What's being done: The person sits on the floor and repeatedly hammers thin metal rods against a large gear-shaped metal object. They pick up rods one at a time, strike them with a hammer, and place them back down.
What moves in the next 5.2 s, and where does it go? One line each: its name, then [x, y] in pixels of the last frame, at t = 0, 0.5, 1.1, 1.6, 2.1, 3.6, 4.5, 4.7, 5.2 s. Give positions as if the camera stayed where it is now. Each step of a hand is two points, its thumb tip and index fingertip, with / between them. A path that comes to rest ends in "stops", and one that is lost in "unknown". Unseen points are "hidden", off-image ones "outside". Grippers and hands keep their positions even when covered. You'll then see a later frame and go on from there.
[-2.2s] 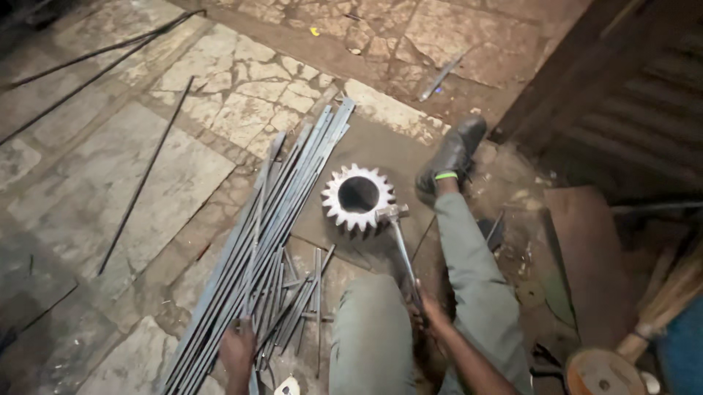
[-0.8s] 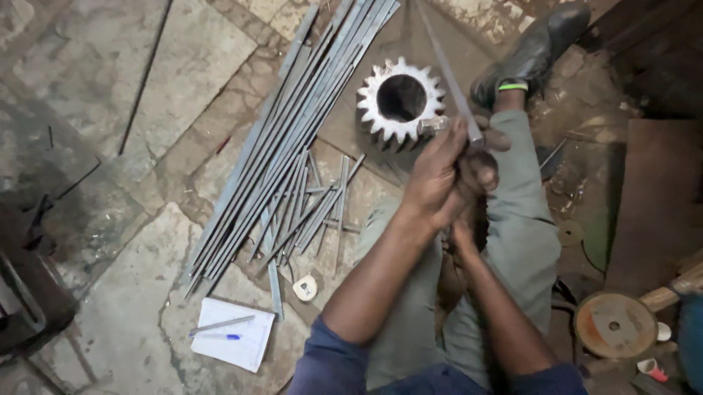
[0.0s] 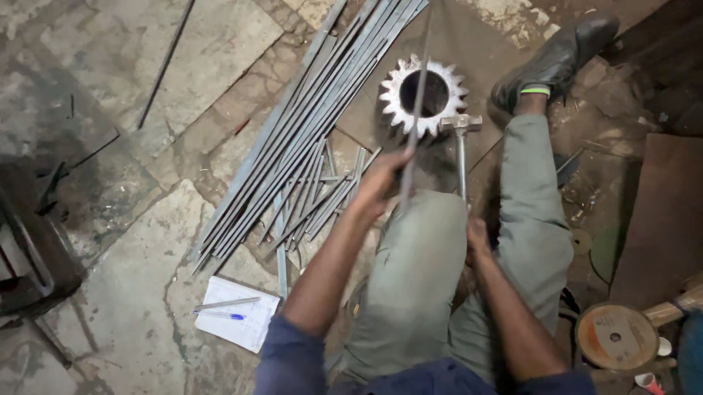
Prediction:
metal-handled hammer: [461, 167] [483, 109] [454, 100] [457, 157] [452, 150] [498, 47] [463, 122] [461, 124] [459, 133]
thin square metal rod: [418, 99] [402, 100] [392, 113] [417, 116] [479, 84] [385, 133] outside outside [405, 96]
left hand: [407, 151]/[413, 160] [357, 193]/[359, 202] [338, 224]/[341, 233] [382, 202]/[389, 212] [477, 126]/[499, 133] [339, 226]/[342, 238] [347, 67]/[338, 50] [329, 89]/[364, 116] [356, 184]/[361, 192]
right hand: [462, 211]/[460, 223] [480, 165]/[480, 157] [464, 141]/[464, 141] [464, 193]/[471, 194] [461, 205]/[469, 197] [497, 101]/[485, 117] [466, 154]/[472, 160] [464, 154]/[472, 161] [462, 167]/[470, 172]

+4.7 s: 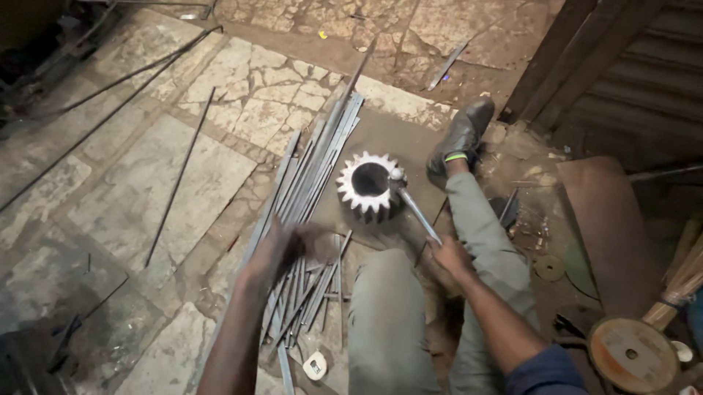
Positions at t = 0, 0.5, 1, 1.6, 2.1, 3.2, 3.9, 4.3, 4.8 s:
metal-handled hammer: [417, 213] [419, 220] [425, 227] [419, 222] [429, 226] [395, 176] [418, 245] [413, 239] [413, 236]
thin square metal rod: [327, 137] [364, 204] [395, 191] [401, 178] [364, 214] [350, 239] [361, 210] [377, 184] [379, 176]
left hand: [288, 221]/[322, 232] [342, 287]/[349, 293] [397, 224]/[414, 217] [414, 204]/[439, 215] [352, 268]/[352, 279] [319, 354]/[324, 359] [368, 265]/[374, 256] [397, 224]/[420, 220] [398, 210]/[418, 209]
right hand: [428, 237]/[439, 240] [430, 248]/[440, 250] [434, 259]/[445, 258] [456, 241]/[477, 241] [448, 255]/[449, 274] [409, 210]/[411, 211] [437, 273]/[443, 270] [445, 269]/[446, 269] [435, 273]/[439, 278]

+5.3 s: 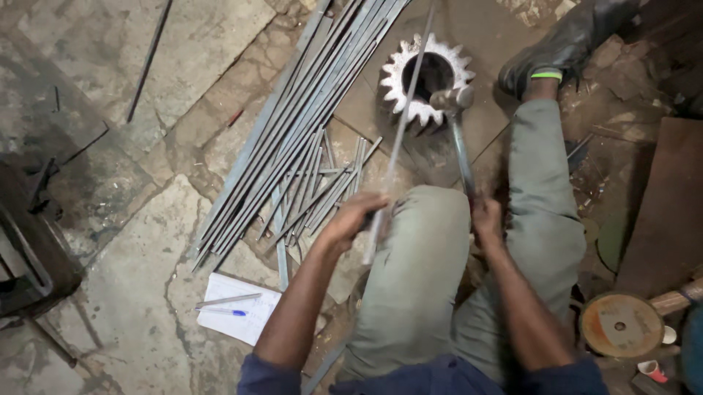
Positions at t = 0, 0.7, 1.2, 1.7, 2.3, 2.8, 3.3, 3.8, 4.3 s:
metal-handled hammer: [462, 154] [458, 105] [452, 143] [452, 144] [451, 148] [477, 132] [439, 89] [436, 104] [440, 136]
thin square metal rod: [406, 110] [401, 87] [459, 70] [502, 61] [502, 55] [413, 69] [389, 69] [374, 81] [195, 70]
left hand: [385, 193]/[389, 207] [365, 187]/[369, 200] [447, 151]/[482, 120] [516, 132]/[546, 144] [520, 110]/[546, 138] [357, 165]/[353, 175] [333, 167]/[328, 171] [332, 187]/[335, 196] [240, 172]/[232, 170]
right hand: [477, 188]/[476, 203] [464, 152]/[462, 161] [466, 189]/[467, 188] [457, 193]/[457, 194] [461, 190]/[460, 194] [481, 181]/[472, 195] [454, 127]/[457, 131] [450, 145]/[451, 151] [454, 172]/[459, 175]

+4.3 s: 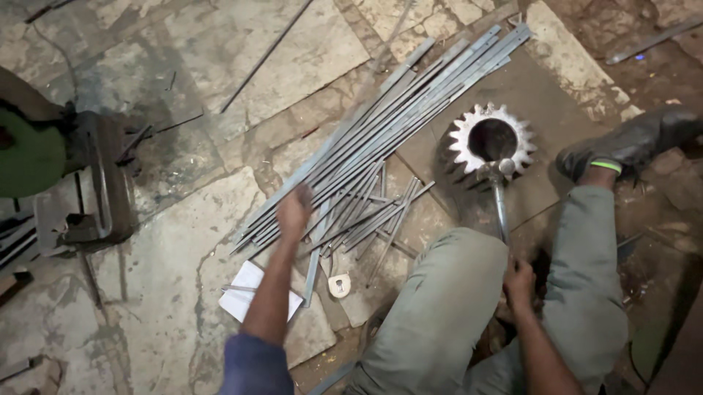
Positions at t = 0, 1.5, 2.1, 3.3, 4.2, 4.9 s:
metal-handled hammer: [501, 211] [507, 218] [504, 218] [495, 208] [508, 218] [540, 163]
thin square metal rod: [354, 104] [316, 36] stops
thin square metal rod: hidden [385, 139] [379, 178] [611, 160] [541, 150] [476, 145]
left hand: [310, 191]/[303, 188] [328, 200]/[327, 197] [342, 216]/[339, 216] [603, 221]/[634, 233] [526, 180]/[535, 198] [415, 214]/[411, 220]
right hand: [508, 248]/[511, 253] [505, 265]/[507, 259] [504, 262]/[506, 259] [506, 254]/[516, 251] [491, 261]/[493, 255] [535, 208]/[526, 218]

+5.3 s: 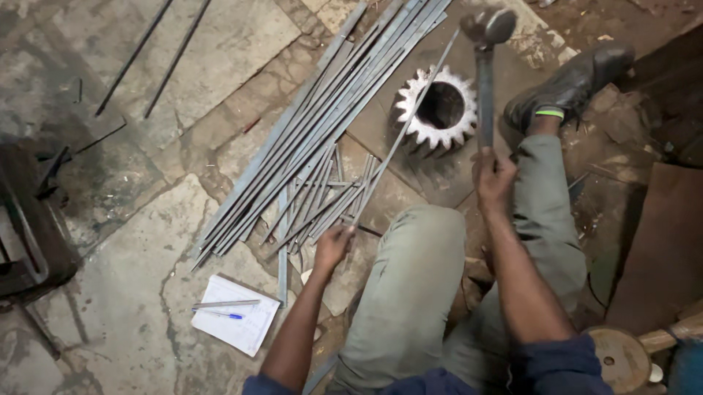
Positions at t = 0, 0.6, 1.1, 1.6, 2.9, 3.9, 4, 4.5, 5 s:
metal-handled hammer: [485, 99] [459, 96] [487, 147] [462, 168] [468, 169] [456, 124] [445, 133] [450, 180] [449, 169]
thin square metal rod: [401, 135] [381, 156] [382, 161] [434, 124] [505, 99] [425, 101] [417, 110] [441, 120] [510, 105]
left hand: [352, 229]/[352, 237] [324, 277]/[326, 285] [318, 283]/[319, 292] [413, 205]/[422, 198] [516, 152]/[540, 170] [375, 192]/[369, 189] [374, 197]/[367, 193] [414, 194]/[426, 206] [516, 160]/[542, 169]
right hand: [483, 151]/[474, 164] [471, 146]/[464, 159] [485, 188]/[481, 196] [465, 204]/[472, 211] [467, 192]/[473, 199] [462, 165]/[459, 176] [454, 174]/[452, 189] [458, 218]/[458, 228] [469, 207]/[474, 207]

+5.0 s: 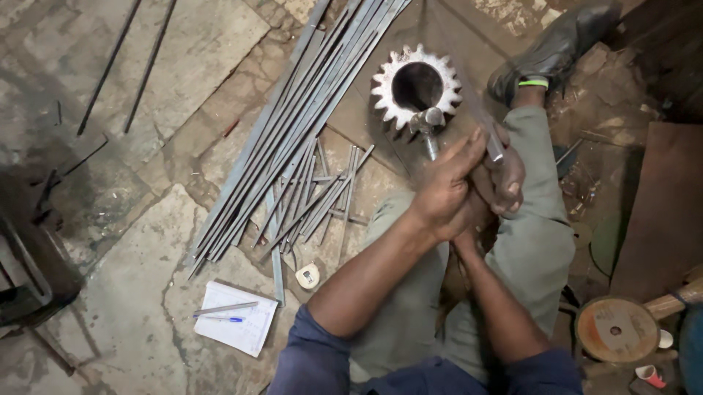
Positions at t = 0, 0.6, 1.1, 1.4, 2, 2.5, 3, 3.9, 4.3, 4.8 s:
metal-handled hammer: [435, 154] [439, 161] [479, 101] [424, 105] [427, 102] [435, 133] [435, 138] [440, 161] [435, 148] [433, 151]
thin square metal rod: [464, 79] [398, 106] [380, 130] [358, 165] [354, 178] [358, 4] [403, 9] [441, 90] [486, 70] [481, 68]
left hand: [476, 135]/[503, 142] [379, 150]/[385, 161] [327, 246]/[330, 252] [312, 269]/[314, 275] [308, 289]/[310, 295] [318, 193]/[326, 202] [344, 159]/[352, 171] [427, 138]/[450, 135] [492, 141]/[526, 143] [493, 121]/[522, 142]
right hand: [458, 190]/[464, 189] [446, 211]/[443, 205] [476, 157]/[470, 174] [443, 138]/[446, 151] [444, 141]/[449, 152] [447, 165]/[443, 180] [445, 171]/[443, 187] [446, 187]/[442, 199] [449, 183]/[452, 173] [451, 181]/[458, 177]

